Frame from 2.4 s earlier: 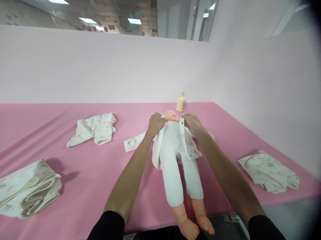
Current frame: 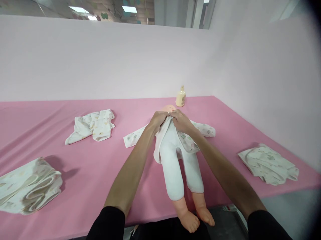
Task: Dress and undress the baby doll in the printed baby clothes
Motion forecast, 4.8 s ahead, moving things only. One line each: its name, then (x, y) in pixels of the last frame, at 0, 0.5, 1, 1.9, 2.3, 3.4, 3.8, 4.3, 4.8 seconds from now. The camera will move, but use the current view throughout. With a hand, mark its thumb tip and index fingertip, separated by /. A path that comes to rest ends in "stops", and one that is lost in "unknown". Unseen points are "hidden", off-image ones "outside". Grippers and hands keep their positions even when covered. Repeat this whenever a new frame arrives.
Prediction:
left hand: (169, 115)/(168, 118) (170, 113)/(170, 117) (170, 115)/(169, 118) (170, 117)/(168, 120) (164, 128)/(160, 127) (166, 125)/(168, 127) (170, 123)/(168, 125) (172, 123)/(171, 124) (171, 126)/(172, 125)
right hand: (174, 118)/(167, 118) (175, 118)/(167, 119) (175, 116)/(170, 120) (176, 118)/(174, 113) (175, 128)/(174, 126) (183, 128)/(189, 129) (180, 124)/(181, 128) stops

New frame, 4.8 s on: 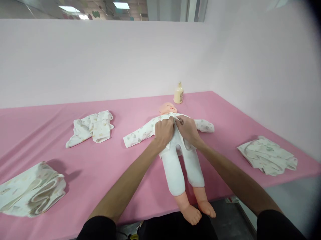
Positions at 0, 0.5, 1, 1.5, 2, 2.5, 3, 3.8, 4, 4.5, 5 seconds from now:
left hand: (170, 124)/(171, 123) (170, 120)/(171, 122) (171, 120)/(171, 121) (170, 123)/(171, 123) (171, 123)/(172, 123) (171, 121)/(171, 123) (172, 121)/(170, 127) (170, 120)/(167, 125) (170, 119)/(166, 125) (172, 130)/(169, 129) (159, 133)/(160, 131)

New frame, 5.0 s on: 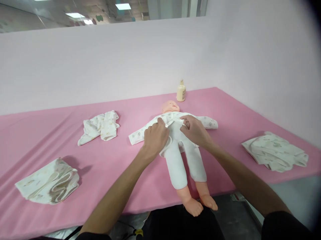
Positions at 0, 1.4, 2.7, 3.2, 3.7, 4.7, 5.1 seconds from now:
left hand: (161, 130)/(162, 128) (170, 131)/(173, 132) (173, 132)/(175, 134) (171, 129)/(175, 132) (171, 127)/(171, 134) (164, 155)/(170, 153) (160, 157)/(161, 146)
right hand: (184, 128)/(179, 121) (180, 128)/(179, 131) (174, 129)/(173, 131) (174, 130)/(172, 131) (176, 132)/(171, 130) (199, 143)/(197, 141) (207, 143)/(206, 145)

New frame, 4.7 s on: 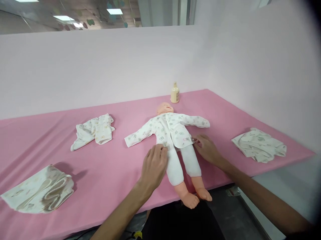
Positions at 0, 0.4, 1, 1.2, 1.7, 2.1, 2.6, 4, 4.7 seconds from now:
printed baby pants: (260, 145) (260, 145) (260, 145) (260, 145) (253, 143) (257, 146) (269, 159) outside hidden
left hand: (161, 154)/(166, 152) (158, 156)/(158, 146) (147, 153)/(152, 139) (145, 153)/(149, 141) (153, 187)/(159, 176) (161, 208)/(165, 199) (185, 227)/(189, 217) unknown
right hand: (194, 141)/(191, 140) (201, 141)/(201, 142) (189, 141)/(185, 137) (187, 143)/(182, 139) (244, 146)/(249, 141) (253, 148)/(260, 141) (280, 156)/(269, 150) outside outside

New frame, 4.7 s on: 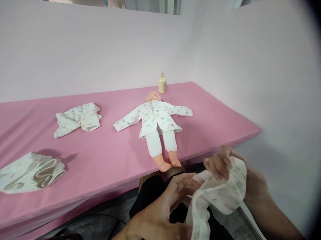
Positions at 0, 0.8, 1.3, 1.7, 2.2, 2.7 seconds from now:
printed baby pants: (218, 193) (201, 185) (183, 173) (175, 185) (171, 177) (177, 169)
left hand: outside/(203, 181) (153, 182)/(154, 187) (162, 160)/(157, 165) (172, 168)/(158, 170) (177, 166)/(164, 166) (153, 154)/(145, 156)
right hand: (230, 163)/(229, 168) (257, 157)/(247, 156) (218, 178)/(208, 167) (193, 175)/(192, 176) (199, 176)/(187, 163) (209, 156)/(211, 158)

